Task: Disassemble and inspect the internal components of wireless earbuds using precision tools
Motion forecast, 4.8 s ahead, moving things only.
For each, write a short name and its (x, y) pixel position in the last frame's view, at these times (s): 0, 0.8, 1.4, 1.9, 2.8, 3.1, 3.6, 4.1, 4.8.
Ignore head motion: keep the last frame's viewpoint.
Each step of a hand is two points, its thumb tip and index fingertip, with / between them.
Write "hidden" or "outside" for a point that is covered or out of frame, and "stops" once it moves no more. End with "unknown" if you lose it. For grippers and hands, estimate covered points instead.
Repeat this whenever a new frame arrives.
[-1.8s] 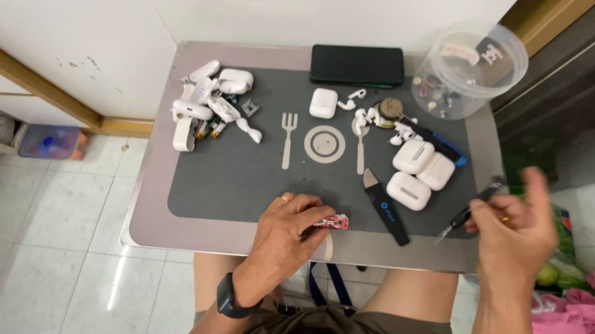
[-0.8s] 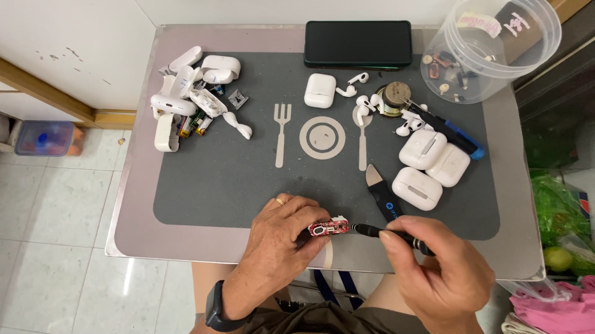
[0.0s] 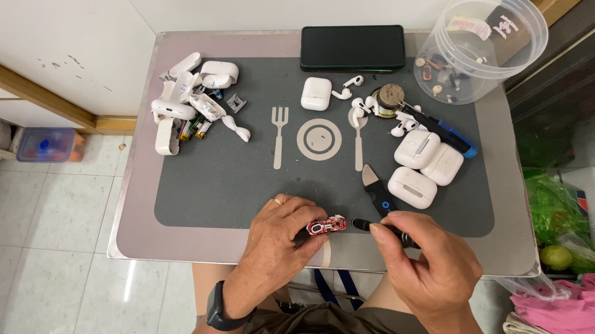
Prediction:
small red circuit board: (326, 225) (330, 225) (317, 227) (311, 224) (324, 225) stops
right hand: (377, 222)/(396, 217) (352, 195)/(327, 185) (352, 206)/(326, 190) (357, 203)/(354, 210) (344, 202)/(322, 180) (345, 206)/(321, 184) (354, 199)/(327, 176) (358, 199)/(336, 186) (350, 201)/(327, 183)

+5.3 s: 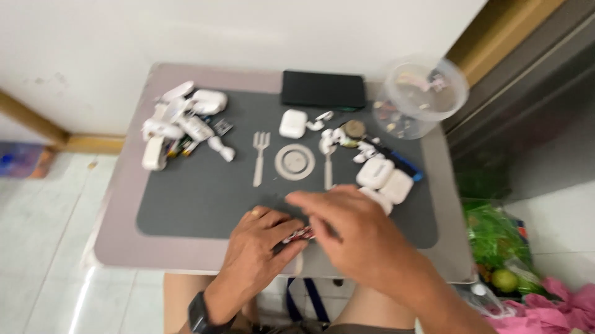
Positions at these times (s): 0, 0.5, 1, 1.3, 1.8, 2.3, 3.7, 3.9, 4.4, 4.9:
black precision screwdriver: hidden (328, 217) (337, 210) (337, 213) (340, 210) (337, 212) (337, 211) (335, 211) (336, 214) (328, 222)
left hand: (310, 237)/(307, 222) (310, 238)/(312, 225) (306, 242)/(304, 223) (307, 243)/(305, 224) (307, 242)/(306, 223) (309, 240)/(308, 222) (310, 240)/(306, 217) (314, 233)/(310, 217) (312, 225)/(318, 229) (311, 227)/(310, 235)
right hand: (321, 207)/(302, 190) (321, 215)/(301, 186) (334, 206)/(316, 171) (335, 213)/(319, 177) (335, 209)/(328, 178) (332, 214)/(318, 178) (325, 213)/(314, 185) (324, 212)/(314, 181) (330, 211)/(317, 182) (337, 219)/(315, 186)

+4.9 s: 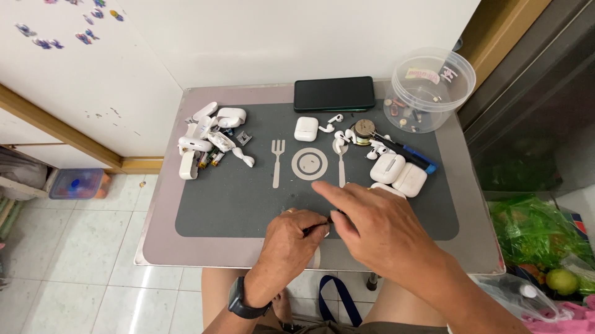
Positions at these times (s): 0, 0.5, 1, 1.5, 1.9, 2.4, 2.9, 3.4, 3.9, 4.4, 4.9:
black precision screwdriver: (333, 217) (379, 199) (417, 223) (368, 222) (334, 225) (329, 225) (329, 225) hidden hidden hidden hidden
left hand: (322, 225)/(322, 233) (315, 207)/(319, 207) (291, 163)/(274, 176) (313, 236)/(304, 225) (311, 236)/(303, 225) (309, 238)/(303, 226) (309, 238)/(304, 227) (303, 233)/(301, 235) (301, 235)/(297, 240) (303, 238)/(296, 243) (303, 233)/(296, 237)
right hand: (341, 214)/(318, 185) (400, 196)/(399, 173) (442, 217)/(444, 197) (370, 218)/(362, 193) (335, 221)/(339, 198) (323, 221)/(326, 200) (319, 222)/(319, 201) (286, 219)/(261, 209) (279, 213)/(274, 218) (286, 222)/(259, 214) (285, 223)/(248, 208)

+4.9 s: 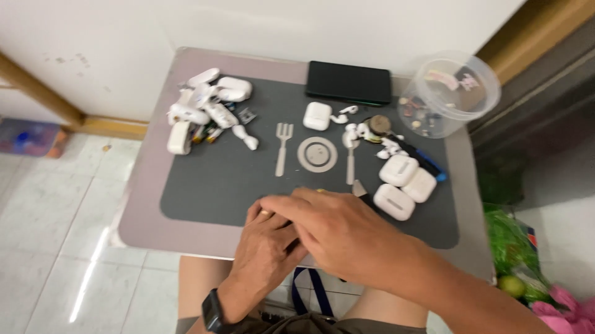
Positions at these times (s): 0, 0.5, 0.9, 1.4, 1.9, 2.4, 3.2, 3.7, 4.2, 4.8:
small red circuit board: hidden (309, 235) (323, 228) (321, 228) (324, 228) (326, 227) hidden hidden hidden (323, 226)
left hand: (314, 231)/(305, 234) (314, 234)/(308, 231) (318, 235)/(314, 226) (316, 234)/(311, 227) (316, 235)/(310, 228) (313, 232)/(316, 221) (317, 236)/(314, 229) stops
right hand: (307, 223)/(267, 201) (304, 220)/(271, 208) (301, 213)/(280, 201) (298, 216)/(270, 200) (304, 220)/(274, 210) (302, 225)/(270, 199) (314, 214)/(300, 204) (306, 216)/(280, 200) (304, 217)/(284, 196) (308, 213)/(289, 193)

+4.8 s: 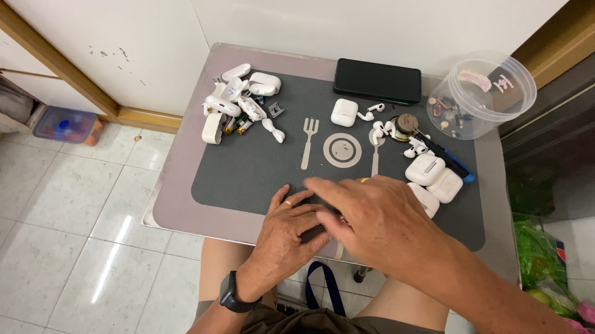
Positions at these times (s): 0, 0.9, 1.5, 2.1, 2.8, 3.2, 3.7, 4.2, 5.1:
black precision screwdriver: hidden hidden hidden (459, 218) (497, 216) (389, 220) (361, 209) (352, 207) (374, 213)
small red circuit board: (342, 220) (333, 225) (335, 223) (347, 221) (347, 221) (332, 203) (327, 201) (308, 198) (274, 101)
white plastic inner frame: hidden hidden hidden (347, 225) (347, 225) (340, 206) (340, 215) (339, 216) (346, 223)
left hand: (331, 230)/(334, 219) (332, 232)/(332, 220) (329, 228)/(331, 218) (326, 155)/(311, 166) (352, 228)/(340, 204) (336, 213)/(339, 201) (310, 204)/(312, 189) (292, 199)/(296, 189) (325, 216)/(322, 190)
right hand: (329, 205)/(312, 185) (341, 211)/(318, 179) (340, 212)/(325, 181) (476, 211)/(486, 197) (489, 238)/(478, 221) (356, 230)/(357, 207) (348, 211)/(339, 202) (335, 223)/(337, 212) (360, 224)/(348, 215)

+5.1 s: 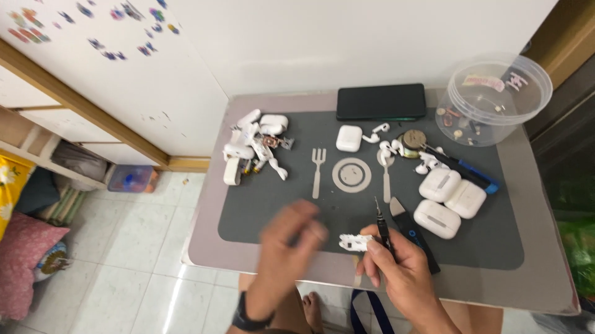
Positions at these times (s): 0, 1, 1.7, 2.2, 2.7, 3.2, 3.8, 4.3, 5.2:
black precision screwdriver: (383, 230) (378, 224) (477, 255) (509, 255) (538, 255) (566, 255) (564, 252) (562, 256) hidden
white plastic inner frame: (355, 243) (332, 229) (324, 240) (316, 237) (325, 240) (329, 252) (326, 246) (310, 233) (286, 247)
left hand: (330, 239)/(327, 213) (319, 232)/(327, 228) (328, 242)/(323, 222) (314, 251)/(308, 236) (321, 253)/(319, 235) (317, 259)/(320, 247) (318, 257)/(316, 238) (292, 235)/(305, 233) (273, 233)/(291, 245)
right hand: (369, 243)/(358, 234) (368, 236)/(357, 222) (471, 250)/(465, 236) (549, 238)/(547, 225) (547, 240)/(546, 227) (542, 240)/(542, 227) stops

